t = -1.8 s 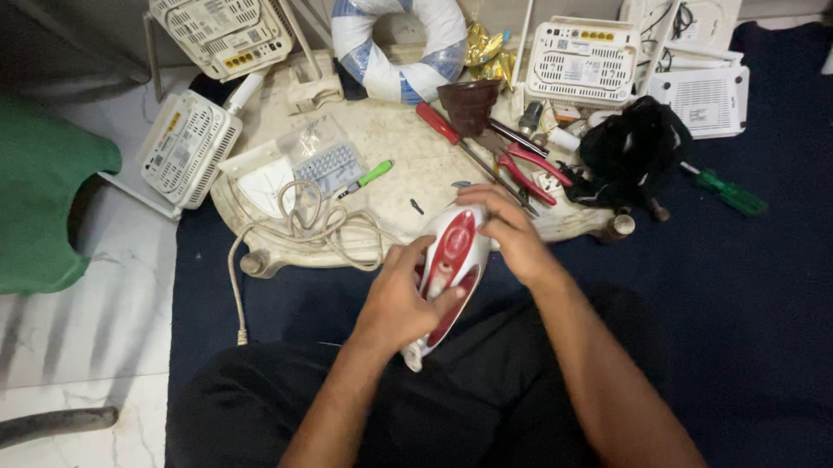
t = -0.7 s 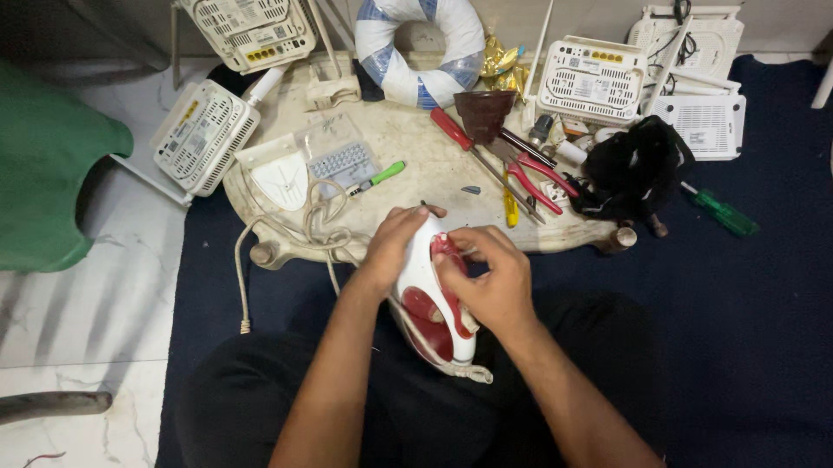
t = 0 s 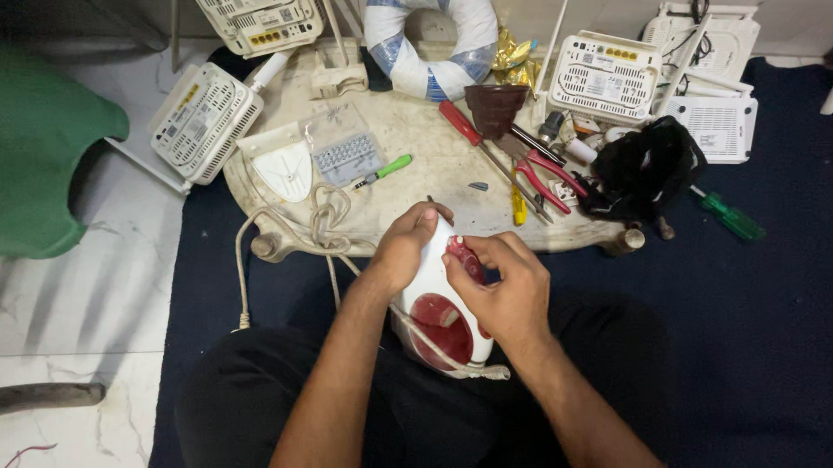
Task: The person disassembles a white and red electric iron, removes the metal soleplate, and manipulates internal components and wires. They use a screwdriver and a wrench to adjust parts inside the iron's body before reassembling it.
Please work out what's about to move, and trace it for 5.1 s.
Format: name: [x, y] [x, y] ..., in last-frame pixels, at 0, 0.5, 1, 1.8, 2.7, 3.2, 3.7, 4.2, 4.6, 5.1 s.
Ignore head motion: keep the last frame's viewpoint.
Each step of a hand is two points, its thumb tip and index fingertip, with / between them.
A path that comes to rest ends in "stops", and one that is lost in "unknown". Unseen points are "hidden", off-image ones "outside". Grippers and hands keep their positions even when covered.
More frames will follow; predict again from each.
white and red electric iron: [444, 299] [444, 301] [443, 296] [439, 291] [439, 292] [440, 291] [441, 290] [440, 291] [436, 290] [433, 284]
left hand: [434, 209]/[450, 221] [436, 212]/[450, 223] [428, 210]/[433, 220] [437, 215]/[441, 218] [435, 213]/[439, 215] [433, 209]/[437, 215] [434, 208]/[439, 218] [433, 208]/[437, 215] [436, 206]/[432, 214] [423, 198]/[428, 212]
right hand: [449, 258]/[464, 240] [453, 260]/[466, 244] [453, 263]/[462, 238] [458, 265]/[463, 235] [464, 258]/[464, 240] [461, 248]/[463, 240] [460, 251]/[465, 244] [457, 254]/[461, 240] [447, 251]/[445, 230] [444, 242]/[442, 220]

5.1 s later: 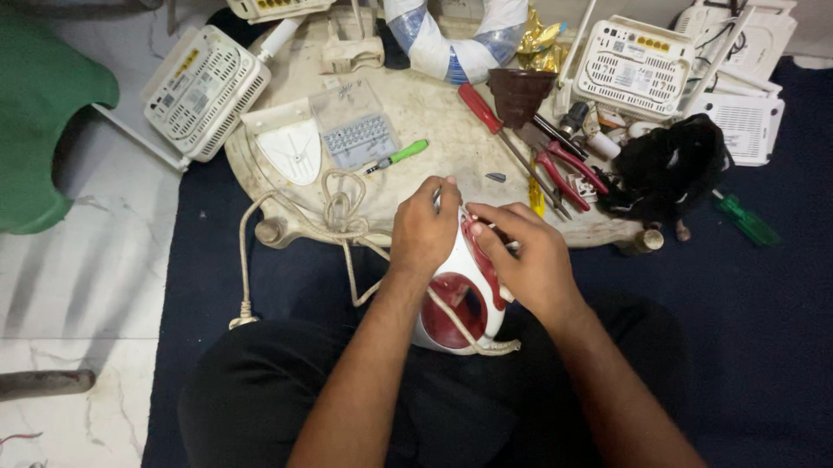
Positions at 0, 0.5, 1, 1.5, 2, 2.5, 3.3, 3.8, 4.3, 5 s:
left hand: [452, 181]/[453, 197] [450, 179]/[449, 192] [451, 180]/[450, 191] [467, 184]/[458, 189] [469, 188]/[458, 184] [466, 186]/[456, 184] [461, 186]/[452, 184] [459, 185]/[451, 183] stops
right hand: [477, 231]/[474, 207] [470, 247]/[485, 213] [472, 246]/[484, 214] [490, 240]/[499, 211] [489, 239]/[497, 198] [486, 241]/[484, 203] [481, 211]/[477, 197] [480, 218]/[480, 205] [483, 218]/[480, 204] [480, 227]/[477, 214]

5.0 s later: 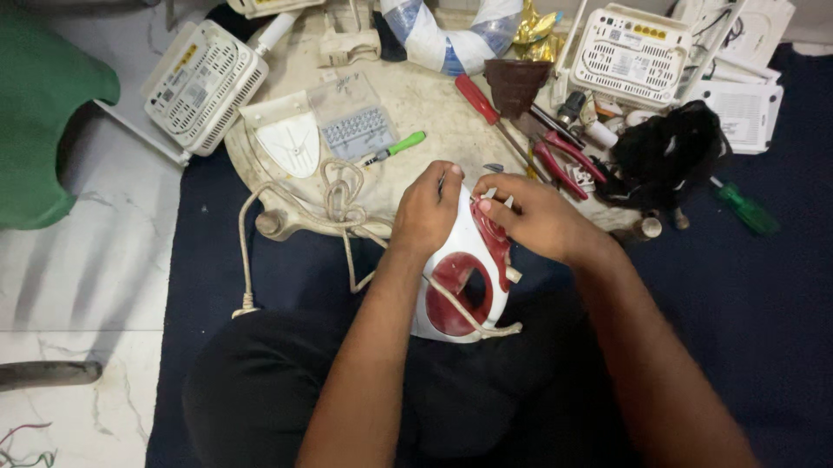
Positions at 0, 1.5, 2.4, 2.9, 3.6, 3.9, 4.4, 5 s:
left hand: [455, 171]/[453, 173] [473, 225]/[435, 175] [471, 224]/[451, 177] [454, 217]/[447, 190] [468, 216]/[454, 182] [466, 225]/[458, 183] stops
right hand: [483, 210]/[480, 198] [476, 227]/[463, 202] [486, 213]/[465, 192] [477, 217]/[461, 203] [472, 236]/[464, 195] [475, 230]/[467, 193] [493, 205]/[469, 191] [484, 210]/[470, 191]

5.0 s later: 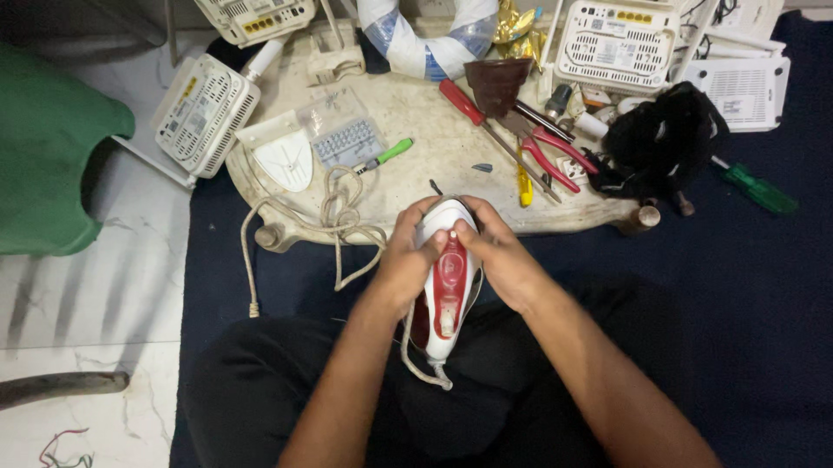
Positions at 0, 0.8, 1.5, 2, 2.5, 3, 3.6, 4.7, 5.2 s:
white and red electric iron: [446, 278] [452, 279] [461, 248] [462, 243] [459, 239] [458, 237] stops
small yellow screwdriver: [525, 179] [525, 179] [525, 179] [525, 179] [525, 179] [525, 179] [525, 179] [507, 187] [503, 188]
left hand: [446, 232]/[444, 200] [445, 240]/[446, 203] [467, 258]/[458, 205] [480, 248]/[455, 208] [471, 247]/[454, 218] [470, 258]/[453, 205] [478, 263]/[455, 206] [480, 238]/[455, 190] [480, 240]/[457, 195]
right hand: [462, 224]/[451, 205] [454, 244]/[465, 200] [483, 193]/[486, 169] [483, 197]/[482, 179] [481, 214]/[480, 199] [466, 241]/[468, 225] [524, 192]/[526, 177] [518, 186]/[518, 178] [556, 160]/[575, 150]

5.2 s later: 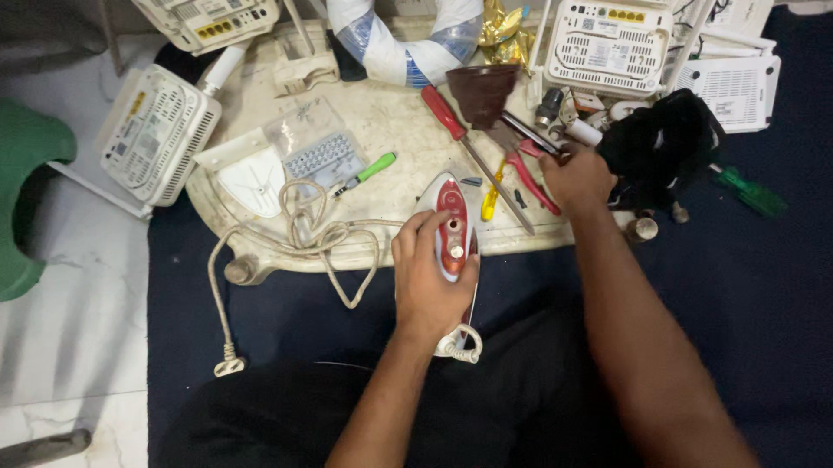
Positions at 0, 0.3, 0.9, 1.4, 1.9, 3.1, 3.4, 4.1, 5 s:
white and red electric iron: [449, 252] [449, 250] [447, 248] [448, 252] [448, 256] [447, 270] [457, 274] [445, 297] [446, 287]
metal open-end wrench: hidden hidden [568, 105] [558, 144] [499, 213] [501, 174] [477, 164] [489, 230] [508, 201]
brown cone-shaped plastic holder: [480, 92] [471, 96] [469, 80] stops
dark glossy rod: [531, 134] [512, 139] [522, 129] stops
left hand: [472, 261]/[446, 213] [472, 261]/[446, 214] [472, 260]/[445, 211] [474, 262]/[445, 212] [472, 265]/[439, 210] [465, 281]/[446, 214] [471, 272]/[441, 222] [425, 227]/[433, 232] [464, 261]/[415, 200]
right hand: [544, 159]/[562, 147] [529, 165]/[545, 162] [564, 143]/[560, 131] [596, 112]/[602, 108] [497, 207]/[520, 197] [494, 177]/[487, 172] [472, 180]/[464, 176] [505, 229]/[492, 199] [522, 214]/[511, 188]

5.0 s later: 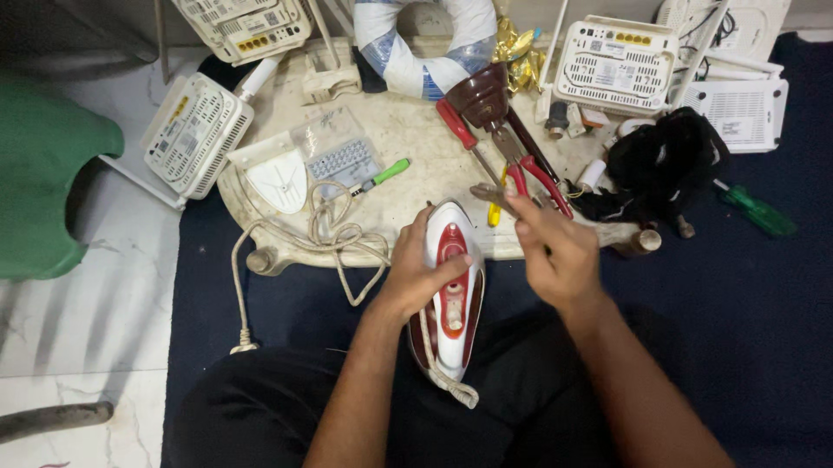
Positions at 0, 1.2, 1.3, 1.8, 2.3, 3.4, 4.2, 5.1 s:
metal open-end wrench: [508, 204] [496, 205] [489, 231] [506, 203] [471, 234] [479, 209] [514, 173] [495, 210]
left hand: [468, 262]/[425, 205] [444, 243]/[439, 213] [441, 240]/[440, 211] [437, 238]/[435, 212] [442, 237]/[436, 212] [451, 255]/[425, 211] [452, 244]/[428, 214] [480, 258]/[450, 214]
right hand: [521, 217]/[510, 191] [509, 214]/[501, 227] [498, 228]/[488, 224] [509, 213]/[505, 220] [476, 234]/[487, 246] [457, 235]/[462, 213] [522, 192]/[520, 187] [494, 212]/[502, 207]

